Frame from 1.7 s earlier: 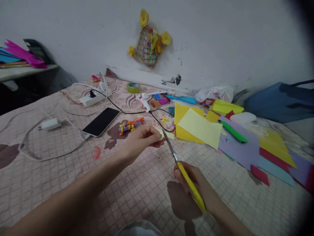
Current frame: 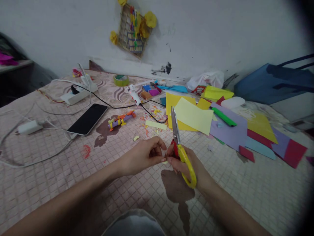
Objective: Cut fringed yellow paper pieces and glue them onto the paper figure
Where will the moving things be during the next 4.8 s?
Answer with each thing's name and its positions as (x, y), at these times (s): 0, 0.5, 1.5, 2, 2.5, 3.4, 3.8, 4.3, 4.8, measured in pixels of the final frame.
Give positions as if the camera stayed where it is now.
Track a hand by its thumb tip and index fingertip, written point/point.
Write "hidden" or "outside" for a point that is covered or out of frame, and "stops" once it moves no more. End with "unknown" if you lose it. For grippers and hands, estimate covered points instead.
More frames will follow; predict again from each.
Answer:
yellow and red handled scissors: (179, 146) (186, 143) (170, 153) stops
small pale yellow paper cutout: (165, 159) (167, 150) (152, 126) stops
left hand: (166, 159)/(166, 153) (169, 151)/(164, 154) (152, 127)/(149, 130) stops
right hand: (165, 158)/(168, 158) (170, 150)/(172, 151) (164, 160)/(167, 167) (164, 161)/(169, 167) stops

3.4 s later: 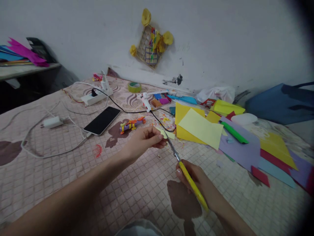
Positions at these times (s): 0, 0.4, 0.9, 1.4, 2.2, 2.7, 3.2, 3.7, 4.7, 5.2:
small pale yellow paper cutout: (164, 134) (163, 135) (162, 136) (163, 134) (164, 134) (164, 134) (164, 135) (163, 138) (161, 140) (158, 139)

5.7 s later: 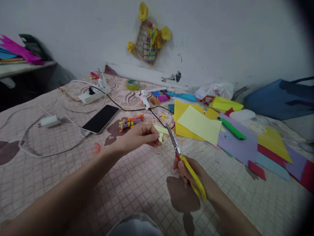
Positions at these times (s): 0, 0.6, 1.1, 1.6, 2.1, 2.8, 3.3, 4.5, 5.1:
yellow and red handled scissors: (180, 156) (186, 153) (198, 150) (194, 150) (181, 158) (177, 159) (178, 159) (195, 140) (190, 138)
small pale yellow paper cutout: (160, 138) (166, 138) (175, 155) (173, 159) (164, 134) (163, 133) (163, 133) (142, 149) (141, 150)
left hand: (162, 137)/(158, 140) (165, 139)/(163, 142) (175, 155)/(174, 158) (176, 163)/(171, 165) (167, 137)/(162, 139) (166, 135)/(160, 137) (165, 135)/(159, 137) (141, 151)/(137, 153) (140, 142)/(142, 142)
right hand: (175, 161)/(175, 170) (178, 159)/(174, 163) (177, 159)/(180, 156) (177, 159)/(179, 158) (174, 164)/(171, 171) (171, 168)/(176, 175) (171, 168)/(177, 176) (197, 143)/(199, 141) (168, 141)/(166, 137)

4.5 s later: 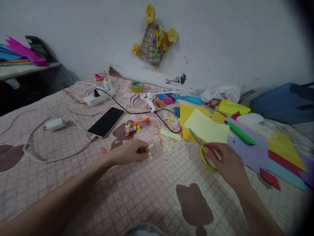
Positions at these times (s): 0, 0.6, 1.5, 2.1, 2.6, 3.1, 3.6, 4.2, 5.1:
small pale yellow paper cutout: (151, 146) (151, 146) (151, 146) (151, 146) (151, 146) (151, 146) (152, 146) (153, 146) (150, 137)
purple, orange and yellow paper figure: (137, 127) (137, 127) (136, 125) (138, 126) (140, 127) (142, 128) (144, 130) stops
left hand: (150, 157)/(145, 160) (148, 147)/(149, 147) (130, 131)/(132, 128) (132, 132)/(133, 128) (134, 135)/(134, 133) unknown
right hand: (207, 149)/(208, 147) (177, 147)/(175, 143) (171, 152)/(168, 151) (161, 146)/(157, 144) (162, 148)/(158, 146) (158, 149)/(155, 149) (157, 146)/(152, 147) (153, 146)/(153, 141) (155, 133)/(153, 128)

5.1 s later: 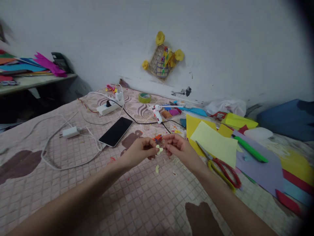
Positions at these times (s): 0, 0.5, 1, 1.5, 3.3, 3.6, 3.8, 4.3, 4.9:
yellow and red handled scissors: (210, 159) (210, 159) (210, 159) (210, 159) (211, 158) (225, 156) (208, 167) (202, 182) (196, 187)
small pale yellow paper cutout: (159, 149) (156, 148) (156, 151) (156, 153) (186, 161) (180, 161) (181, 160) stops
left hand: (162, 151)/(157, 152) (158, 148)/(154, 151) (158, 149)/(155, 152) (158, 147)/(156, 153) (187, 162)/(182, 164) (182, 161)/(176, 164) (183, 162)/(178, 164) (182, 159)/(177, 161) (183, 161)/(178, 163)
right hand: (165, 146)/(163, 141) (158, 148)/(159, 151) (160, 147)/(160, 152) (158, 154)/(160, 153) (216, 170)/(226, 171) (226, 170)/(225, 171) (212, 191)/(211, 185) (203, 196)/(197, 199) (195, 200)/(197, 207)

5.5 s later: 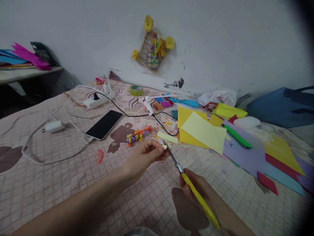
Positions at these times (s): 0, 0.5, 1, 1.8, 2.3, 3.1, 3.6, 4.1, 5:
yellow and red handled scissors: (182, 172) (182, 173) (183, 173) (185, 175) (186, 176) (186, 176) (187, 173) (202, 147) (199, 146)
left hand: (166, 148)/(162, 150) (166, 148)/(162, 151) (166, 148)/(162, 151) (166, 152)/(162, 154) (166, 152)/(162, 153) (166, 153)/(162, 154) (166, 152)/(161, 152) (163, 149)/(162, 149) (164, 155)/(160, 150)
right hand: (179, 187)/(183, 191) (178, 186)/(183, 190) (178, 186)/(186, 191) (183, 189)/(188, 194) (184, 192)/(189, 196) (185, 192)/(188, 196) (186, 185)/(191, 192) (208, 153)/(212, 151) (162, 145)/(166, 156)

